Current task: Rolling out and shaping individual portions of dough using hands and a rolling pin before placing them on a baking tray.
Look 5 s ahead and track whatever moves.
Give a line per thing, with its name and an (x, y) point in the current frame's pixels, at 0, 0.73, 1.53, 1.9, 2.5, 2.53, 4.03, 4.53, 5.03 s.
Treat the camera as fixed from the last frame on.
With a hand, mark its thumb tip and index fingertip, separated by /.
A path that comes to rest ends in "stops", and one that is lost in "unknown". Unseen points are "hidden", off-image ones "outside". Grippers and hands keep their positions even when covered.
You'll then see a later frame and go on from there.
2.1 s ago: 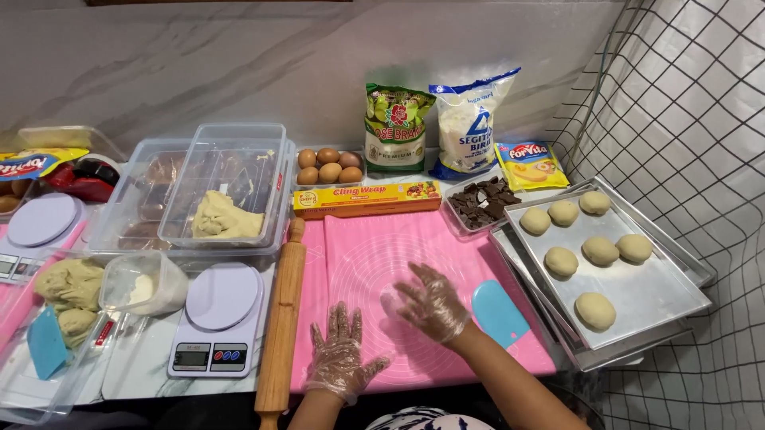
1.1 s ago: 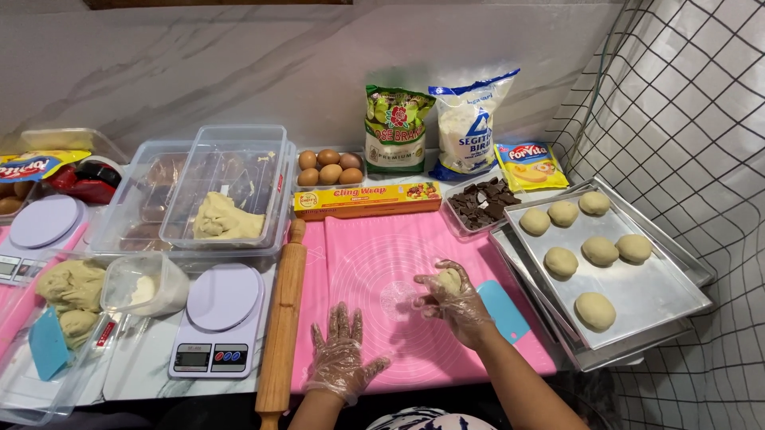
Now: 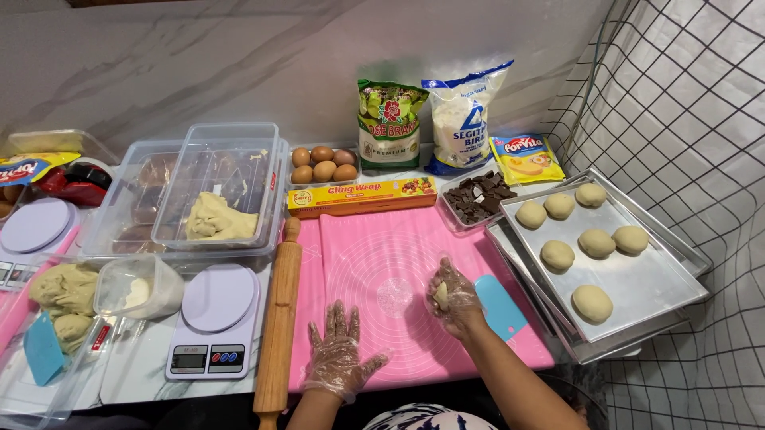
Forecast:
wooden rolling pin: (279, 322) (279, 322) (279, 322) (279, 322) (279, 322) (279, 322) (279, 318) (277, 318) (368, 285)
small dough portion: (442, 295) (446, 294) (450, 294) (414, 284) hidden hidden (413, 290) (396, 283) (396, 283)
left hand: (388, 355)/(353, 306) (389, 353)/(352, 305) (388, 355)/(353, 306) (389, 355)/(353, 308) (390, 356)/(355, 306) (390, 355)/(355, 306) (297, 353)/(263, 342) (290, 385)/(250, 349) (353, 321)/(348, 275)
right hand: (442, 257)/(438, 274) (398, 295)/(389, 276) (462, 255)/(450, 278) (439, 268)/(427, 249) (445, 275)/(439, 266) (457, 288)/(441, 271) (404, 300)/(409, 280) (427, 278)/(427, 259) (417, 270)/(416, 240)

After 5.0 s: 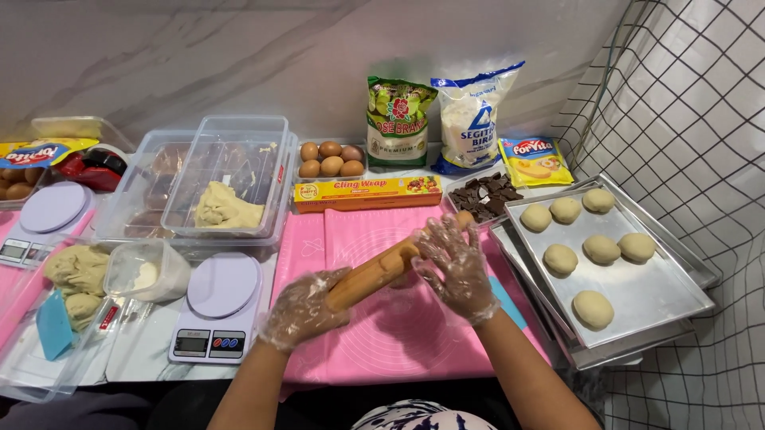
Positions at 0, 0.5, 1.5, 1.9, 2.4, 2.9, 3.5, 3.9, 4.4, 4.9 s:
wooden rolling pin: (368, 277) (378, 260) (382, 281) (385, 295) (386, 305) (381, 272) (377, 262) (383, 295) (384, 310) (380, 269)
left hand: (351, 312)/(349, 266) (359, 288)/(362, 254) (375, 316)/(363, 268) (377, 337)/(367, 288) (377, 351)/(368, 305) (368, 271)/(356, 242) (362, 252)/(347, 226) (371, 313)/(358, 276) (372, 346)/(356, 297) (368, 252)/(350, 224)
right hand: (417, 264)/(417, 234) (406, 249)/(406, 241) (414, 284)/(410, 262) (422, 299)/(420, 274) (423, 310)/(421, 282) (409, 264)/(409, 243) (395, 248)/(401, 228) (407, 303)/(413, 271) (412, 328)/(417, 289) (398, 254)/(405, 245)

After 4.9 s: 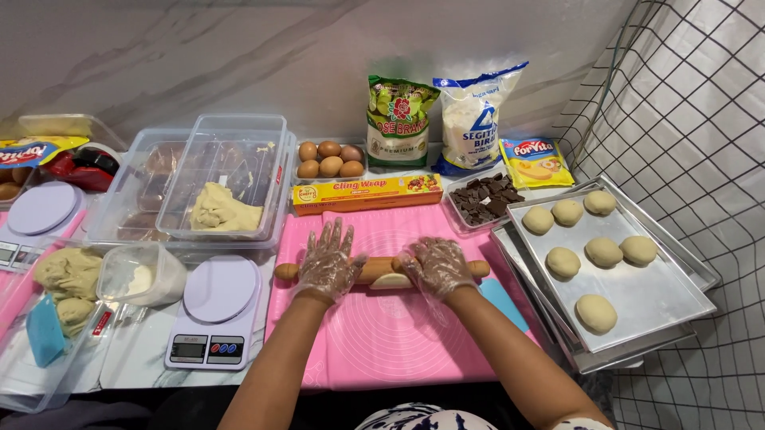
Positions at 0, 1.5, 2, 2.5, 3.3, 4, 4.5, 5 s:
wooden rolling pin: (381, 271) (384, 300) (378, 263) (383, 292) (385, 309) stops
left hand: (369, 255)/(350, 226) (376, 320)/(354, 276) (365, 245)/(346, 218) (377, 319)/(357, 270) (344, 325)/(353, 294) (346, 324)/(353, 296) (356, 331)/(366, 294) (360, 333)/(365, 299)
right hand: (399, 256)/(406, 247) (403, 313)/(411, 271) (392, 244)/(399, 222) (399, 307)/(406, 262) (386, 300)/(387, 287) (394, 291)/(390, 273) stops

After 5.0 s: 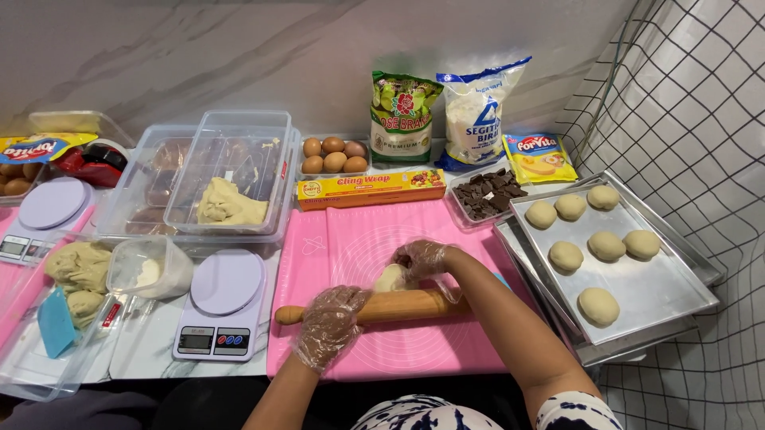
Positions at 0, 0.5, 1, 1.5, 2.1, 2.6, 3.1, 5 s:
wooden rolling pin: (386, 307) (387, 311) (378, 319) (319, 276) (306, 305) (309, 301) (303, 297) (304, 306)
small handful of chocolate pieces: hidden hidden hidden hidden hidden hidden (498, 146) (398, 294)
left hand: (364, 325)/(369, 292) (353, 310)/(370, 294) (338, 312)/(351, 297) (332, 331)/(297, 297) (325, 329)/(285, 299) (322, 322)/(286, 295) (314, 315)/(291, 294) (331, 322)/(321, 296)
right hand: (401, 279)/(395, 266) (403, 281)/(392, 267) (402, 266)/(395, 256) (501, 178)/(501, 168) (475, 192)/(476, 174) (471, 204)/(474, 185) (501, 176)/(490, 153) (400, 295)/(390, 284)

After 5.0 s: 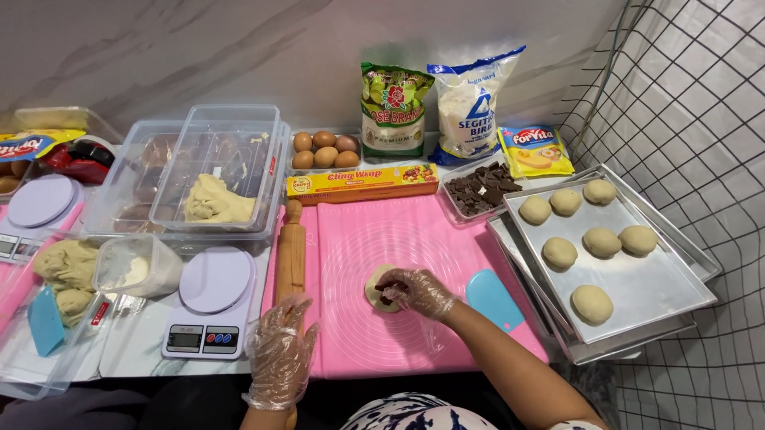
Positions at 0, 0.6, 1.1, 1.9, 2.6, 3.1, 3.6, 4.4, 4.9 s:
left hand: (319, 323)/(309, 297) (369, 319)/(368, 284) (368, 313)/(371, 281) (376, 316)/(376, 283) (374, 299)/(377, 284) (372, 297)/(379, 288) (376, 308)/(380, 291) (383, 304)/(387, 283) (379, 299)/(385, 290)
right hand: (390, 294)/(380, 283) (391, 286)/(385, 278) (386, 296)/(378, 272) (387, 309)/(378, 288) (389, 296)/(385, 282) (392, 295)/(391, 277) (389, 295)/(389, 286) (394, 290)/(390, 286) (405, 287)/(405, 280)

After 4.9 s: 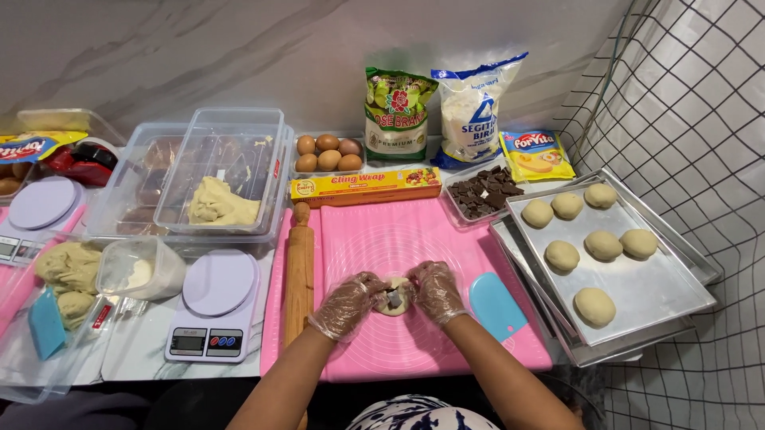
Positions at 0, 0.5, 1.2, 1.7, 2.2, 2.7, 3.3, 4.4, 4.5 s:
left hand: (383, 300)/(388, 291) (390, 301)/(393, 282) (384, 298)/(386, 287) (376, 300)/(387, 283) (381, 300)/(387, 274) (398, 313)/(396, 292) (409, 304)/(391, 292) (387, 315)/(397, 292) (393, 323)/(398, 291)
right hand: (408, 289)/(407, 282) (391, 305)/(388, 296) (404, 289)/(402, 282) (398, 305)/(395, 293) (403, 289)/(400, 273) (400, 288)/(399, 277) (401, 285)/(403, 278) (398, 299)/(402, 283) (402, 306)/(404, 294)

